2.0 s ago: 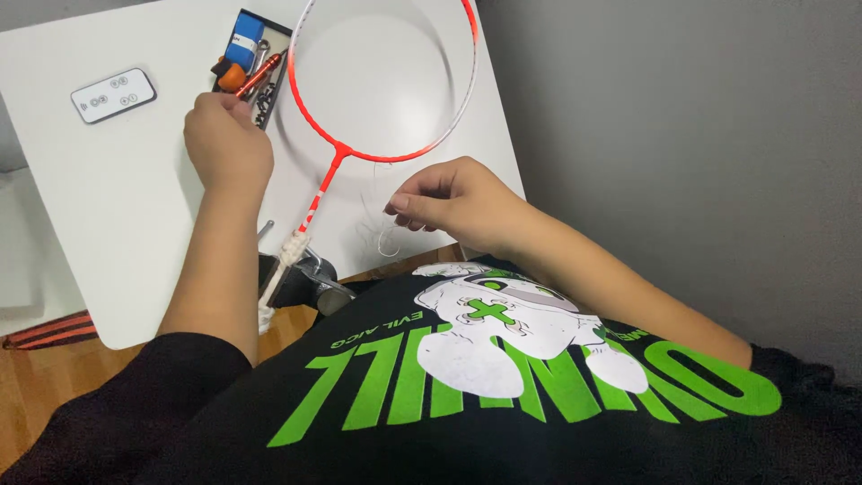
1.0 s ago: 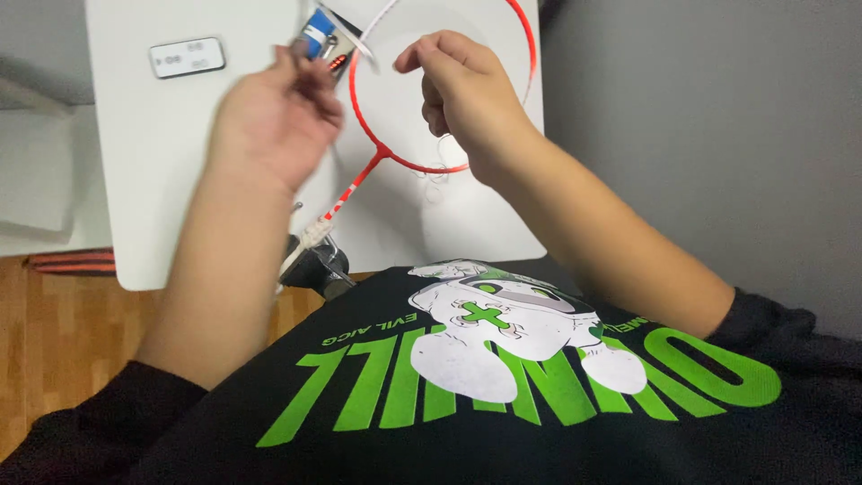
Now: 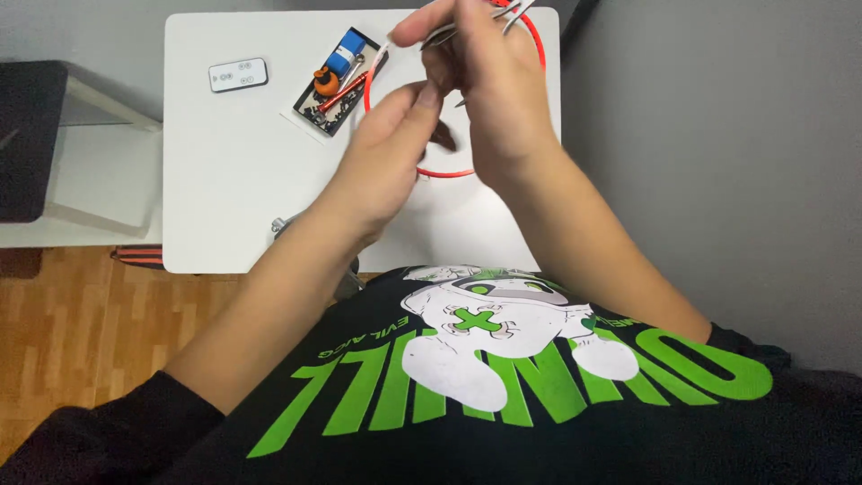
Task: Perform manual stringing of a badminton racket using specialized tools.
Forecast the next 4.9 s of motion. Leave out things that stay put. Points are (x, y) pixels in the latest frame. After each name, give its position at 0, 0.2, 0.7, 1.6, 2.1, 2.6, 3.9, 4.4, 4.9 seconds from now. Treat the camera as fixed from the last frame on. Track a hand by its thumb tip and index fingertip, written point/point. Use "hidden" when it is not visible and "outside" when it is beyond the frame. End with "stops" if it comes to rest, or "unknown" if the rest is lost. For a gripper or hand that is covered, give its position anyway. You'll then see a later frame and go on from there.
silver metal nippers: (482, 18) (474, 21) (487, 22) (509, 23) (496, 36) (495, 37) (514, 110) (486, 151) (457, 99)
thin white racket string: (442, 159) (432, 159) (429, 171) (415, 88) (413, 94) (410, 104) (438, 156) (434, 188) (411, 143)
left hand: (421, 88)/(456, 94) (427, 98)/(442, 116) (430, 112)/(449, 113) (399, 103)/(427, 98) (392, 92)/(413, 93) (386, 78)/(407, 70) (434, 58)/(447, 42) (498, 101)/(511, 94) (432, 42)/(432, 48)
right hand: outside/(412, 41) outside/(431, 35) outside (450, 22)/(447, 38) (431, 43)/(431, 61) (434, 37)/(437, 59) (459, 145)/(459, 136) (466, 187)/(449, 153) (467, 141)/(452, 130)

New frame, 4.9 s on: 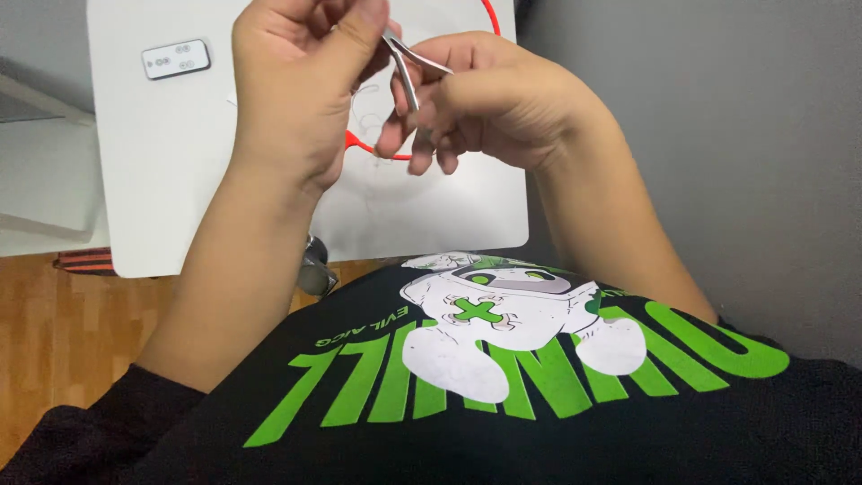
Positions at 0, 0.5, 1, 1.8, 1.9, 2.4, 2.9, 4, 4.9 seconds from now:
silver metal nippers: (411, 70) (378, 76) (411, 26) (425, 26) (424, 26) (426, 36) (423, 42) (423, 39) (422, 47)
thin white racket string: (366, 121) (366, 153) (349, 166) (360, 172) stops
left hand: (378, 7)/(379, 15) outside outside (368, 15)/(352, 7) (370, 14)/(350, 15) (368, 23)/(345, 11) (362, 26)/(343, 17) (362, 31)/(342, 17) (363, 37)/(345, 26)
right hand: (424, 115)/(409, 105) (368, 113)/(355, 86) (452, 71)/(414, 4) (466, 78)/(408, 7) (464, 79)/(407, 6) (469, 88)/(410, 2) (445, 70)/(402, 20) (431, 60)/(417, 43) (423, 68)/(402, 13)

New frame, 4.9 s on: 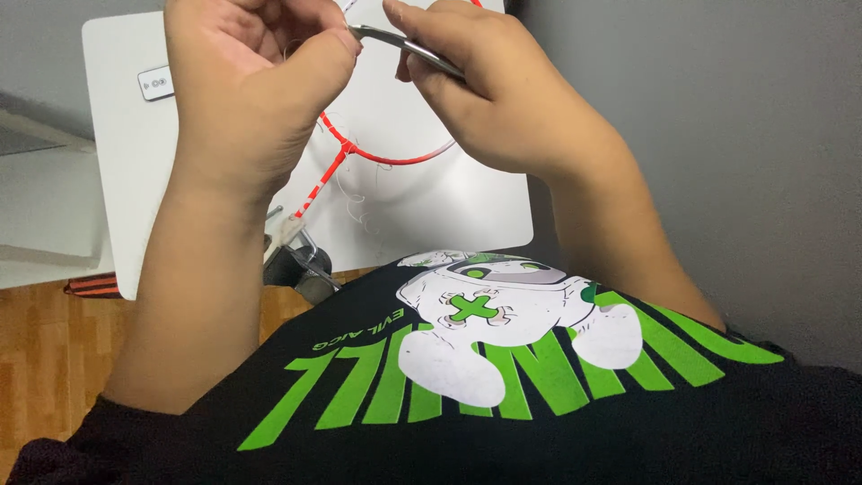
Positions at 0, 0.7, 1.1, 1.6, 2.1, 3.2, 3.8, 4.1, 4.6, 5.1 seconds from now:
silver metal nippers: (411, 47) (412, 49) (413, 46) (410, 47) (412, 46) (411, 41) (391, 13) (389, 10) (423, 48) (437, 47)
thin white racket string: (350, 178) (351, 178) (352, 176) (352, 174) (355, 166) (358, 158) (386, 141) (389, 143) (344, 47) (405, 71)
left hand: (351, 37)/(331, 27) (356, 44)/(341, 36) (359, 42)/(341, 34) (358, 40)/(343, 31) (364, 40)/(347, 38) (375, 38)/(362, 14) (407, 23)/(420, 53) (406, 16)/(422, 53) (397, 12)/(409, 37) (450, 52)/(432, 66)
right hand: (413, 68)/(390, 14) (427, 82)/(377, 33) (427, 81)/(373, 36) (433, 84)/(384, 53) (413, 69)/(413, 93) (442, 6)/(435, 88) outside/(421, 83) (436, 0)/(418, 79) outside/(381, 68) outside/(430, 68)

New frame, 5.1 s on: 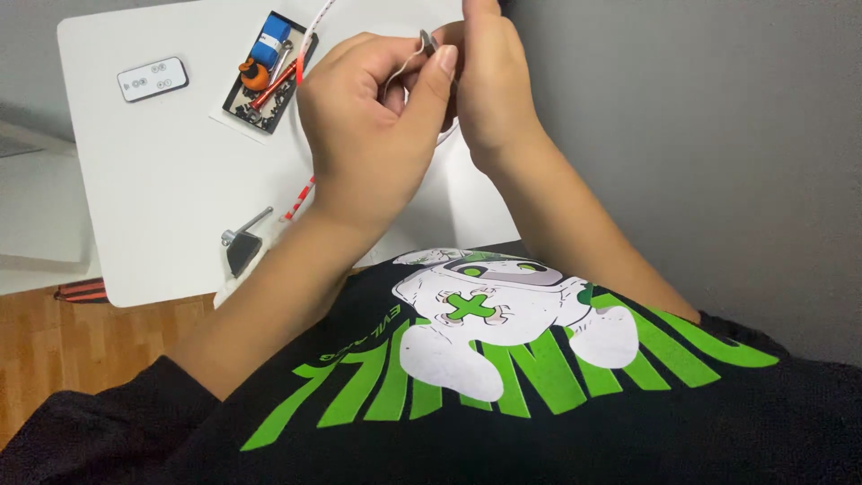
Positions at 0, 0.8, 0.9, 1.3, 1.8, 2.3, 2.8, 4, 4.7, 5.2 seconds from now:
silver metal nippers: (431, 48) (443, 67) (443, 69) (448, 73) (467, 98) (484, 86) (497, 51) (419, 55) (387, 42) (386, 54)
thin white racket string: (400, 73) (418, 86) (418, 86) (423, 92) (415, 122) (413, 125) (417, 155) hidden (371, 226) (368, 219)
left hand: (446, 53)/(427, 68) (458, 76)/(442, 75) (457, 79)/(441, 76) (461, 86)/(442, 87) (453, 82)/(449, 87) (448, 83)/(445, 86) (417, 63)/(412, 57) (424, 75)/(432, 75) (369, 54)/(392, 62) (371, 47)/(397, 59)
right hand: outside/(423, 70) outside/(441, 100) outside/(443, 101) (497, 10)/(439, 110) (510, 16)/(463, 117) outside/(488, 110) outside/(466, 73) outside/(387, 31) (430, 47)/(403, 38) (429, 53)/(403, 44)

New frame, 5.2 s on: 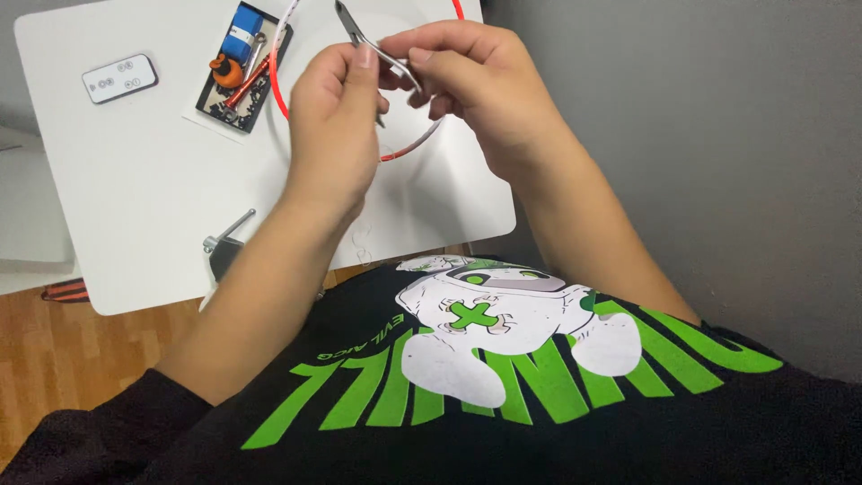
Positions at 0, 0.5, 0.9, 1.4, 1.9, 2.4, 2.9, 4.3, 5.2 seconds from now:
silver metal nippers: (377, 57) (358, 33) (303, 34) (367, 31) (139, 62) (216, 76) hidden hidden (249, 101)
thin white racket string: (361, 222) (364, 157) (357, 148) (379, 146) (414, 151) (410, 155) (409, 151) (394, 129) (429, 103)
left hand: (362, 50)/(388, 61) outside/(354, 9) (269, 11)/(299, 18) (329, 4)/(362, 4) (124, 63)/(136, 60) (216, 93)/(208, 82) (302, 49)/(304, 34) outside/(347, 20) outside/(427, 3)
right hand: (420, 56)/(394, 47) outside/(389, 23) (383, 97)/(384, 123) (384, 97)/(359, 91) (444, 54)/(453, 92) (437, 50)/(435, 100) (437, 41)/(448, 93) (404, 41)/(421, 98) (461, 31)/outside

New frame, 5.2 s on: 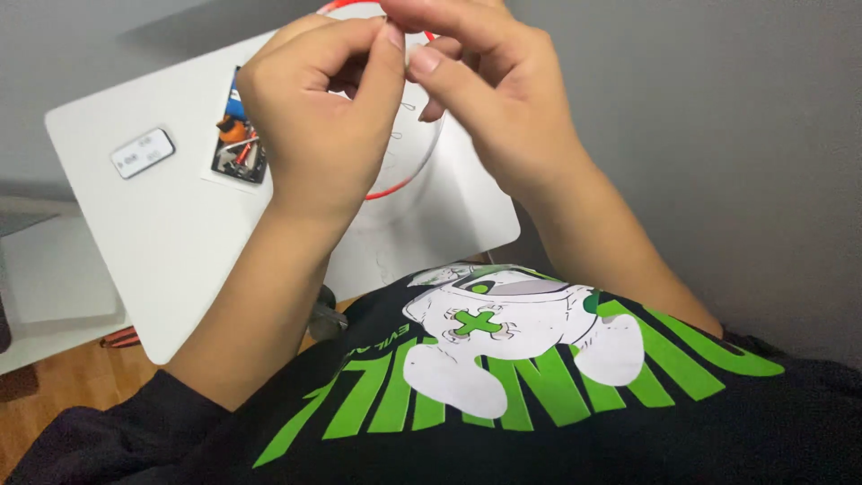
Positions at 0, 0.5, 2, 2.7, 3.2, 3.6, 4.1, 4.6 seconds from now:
thin white racket string: (401, 121) (396, 136) (415, 236) (421, 196) (432, 211) (431, 180) (426, 195) (423, 207)
left hand: (389, 28)/(388, 34) (387, 39)/(387, 51) (413, 216)/(416, 226) (414, 203)/(417, 211) (430, 194)/(436, 205) (439, 214)/(432, 199) (450, 138)/(446, 140) (452, 113)/(455, 116)
right hand: (422, 54)/(405, 17) (428, 41)/(397, 18) (413, 207)/(419, 209) (438, 164)/(437, 179) (432, 184)/(433, 189) (447, 143)/(448, 152) (453, 135)/(451, 133) (476, 139)/(465, 145)

